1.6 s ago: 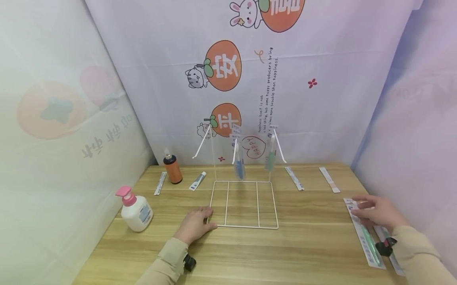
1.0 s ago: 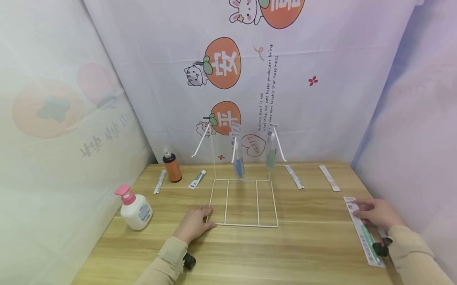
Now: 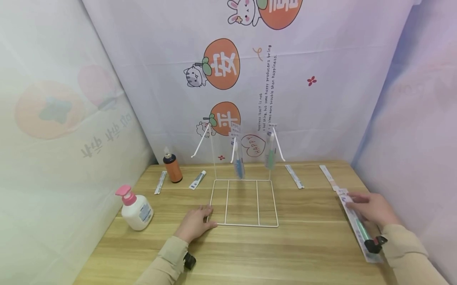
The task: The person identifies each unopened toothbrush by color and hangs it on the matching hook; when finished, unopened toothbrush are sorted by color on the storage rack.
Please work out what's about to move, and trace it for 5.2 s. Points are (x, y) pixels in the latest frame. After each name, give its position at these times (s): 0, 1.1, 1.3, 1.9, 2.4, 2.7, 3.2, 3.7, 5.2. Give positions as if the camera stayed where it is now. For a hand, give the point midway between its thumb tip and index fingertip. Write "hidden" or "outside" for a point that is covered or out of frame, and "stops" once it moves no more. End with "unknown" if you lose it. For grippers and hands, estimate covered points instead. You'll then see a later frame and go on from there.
packaged green toothbrush: (359, 226) (299, 190) (293, 193) (281, 184) (274, 167) (272, 161) (272, 157) stops
right hand: (352, 198) (307, 174) (302, 178) (286, 169) (281, 154) (279, 148) (278, 144) (278, 143) (296, 159)

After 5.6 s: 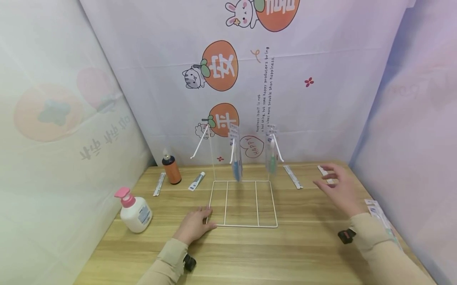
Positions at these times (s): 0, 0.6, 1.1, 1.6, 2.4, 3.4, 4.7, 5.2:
packaged green toothbrush: (389, 232) (389, 232) (387, 235) (388, 235) (383, 230) (326, 196) (283, 186) (276, 169)
right hand: (322, 174) (376, 194) (384, 206) (380, 209) (380, 204) (330, 175) (286, 170) (280, 153)

